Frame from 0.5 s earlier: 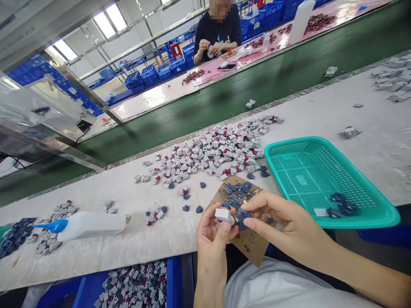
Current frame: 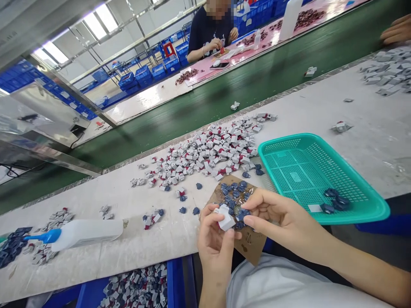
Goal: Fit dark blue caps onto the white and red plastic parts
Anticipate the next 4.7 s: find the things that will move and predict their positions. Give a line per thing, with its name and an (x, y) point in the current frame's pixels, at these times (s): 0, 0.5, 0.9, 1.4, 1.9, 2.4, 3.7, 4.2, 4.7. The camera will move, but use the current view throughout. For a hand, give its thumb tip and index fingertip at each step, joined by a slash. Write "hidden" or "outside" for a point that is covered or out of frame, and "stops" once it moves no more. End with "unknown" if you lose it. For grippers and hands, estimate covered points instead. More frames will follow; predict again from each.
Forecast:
white and red plastic part: (225, 217) (226, 220) (231, 223) (232, 237) (234, 237) (260, 246) hidden hidden hidden
dark blue cap: (243, 216) (244, 218) (245, 224) (241, 235) (244, 237) hidden hidden hidden hidden
white and red plastic part: hidden hidden hidden hidden hidden hidden (182, 129) (174, 139) (162, 154)
left hand: (234, 229)/(223, 219) (231, 225)/(209, 216) (236, 230)/(222, 226) (220, 225)/(232, 233) (221, 226)/(236, 235) (246, 234)/(261, 234) unknown
right hand: (244, 217)/(246, 214) (246, 221)/(247, 221) (245, 227)/(250, 229) (241, 239)/(246, 235) (244, 248)/(248, 241) (223, 192)/(224, 232) (322, 203)/(311, 201) unknown

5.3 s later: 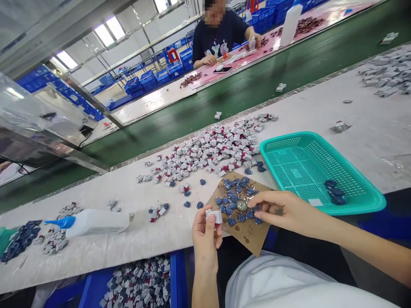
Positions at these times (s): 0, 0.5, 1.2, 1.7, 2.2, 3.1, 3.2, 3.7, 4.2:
white and red plastic part: (214, 216) (216, 213) (214, 218) (228, 228) (220, 224) (225, 219) (226, 219) (230, 223) (221, 225)
dark blue cap: hidden hidden hidden hidden (241, 209) (237, 210) (237, 213) (239, 219) (231, 223)
dark blue cap: (254, 208) (242, 203) hidden hidden hidden hidden hidden hidden hidden
left hand: (213, 212)/(211, 206) (217, 211)/(212, 203) (210, 215)/(206, 203) (226, 222)/(228, 217) (222, 224)/(223, 220) (230, 220)/(225, 212) (231, 220)/(226, 213) (235, 223)/(233, 216) (216, 220)/(225, 226)
right hand: (255, 211)/(250, 211) (242, 204)/(237, 203) (245, 200)/(237, 201) (246, 203)/(241, 208) (240, 210)/(242, 208) (237, 213)/(238, 215) (237, 214)/(237, 216) (238, 219)/(247, 226) (221, 199)/(224, 209)

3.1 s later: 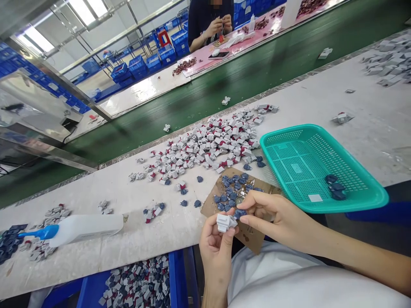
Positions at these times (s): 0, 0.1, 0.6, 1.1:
dark blue cap: (240, 214) (239, 217) (241, 222) (233, 227)
left hand: (231, 224)/(225, 215) (232, 224)/(227, 215) (237, 227)/(235, 220) (216, 224)/(226, 230)
right hand: (239, 218)/(240, 218) (239, 218)/(238, 220) (240, 223)/(250, 230) (222, 205)/(225, 213)

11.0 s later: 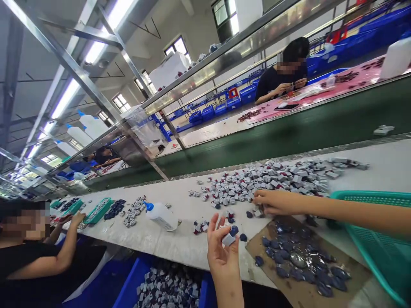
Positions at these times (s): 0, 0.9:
white plastic part with blue cap: (230, 236) (280, 237)
left hand: (233, 234)/(230, 230) (274, 244)/(283, 225)

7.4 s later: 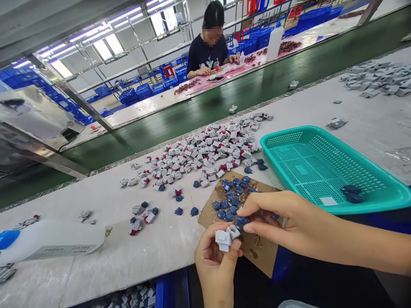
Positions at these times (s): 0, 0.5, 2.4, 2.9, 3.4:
white and red plastic part: (226, 237) (239, 236) hidden hidden hidden
dark blue cap: (242, 222) (250, 227) hidden hidden hidden
white and red plastic part: hidden hidden (198, 123) (184, 131) hidden
left hand: (242, 236)/(229, 228) (252, 234)/(241, 227) (202, 123)/(199, 122) (191, 127)/(190, 134) unknown
right hand: (244, 222)/(242, 221) (253, 228)/(256, 238) unknown

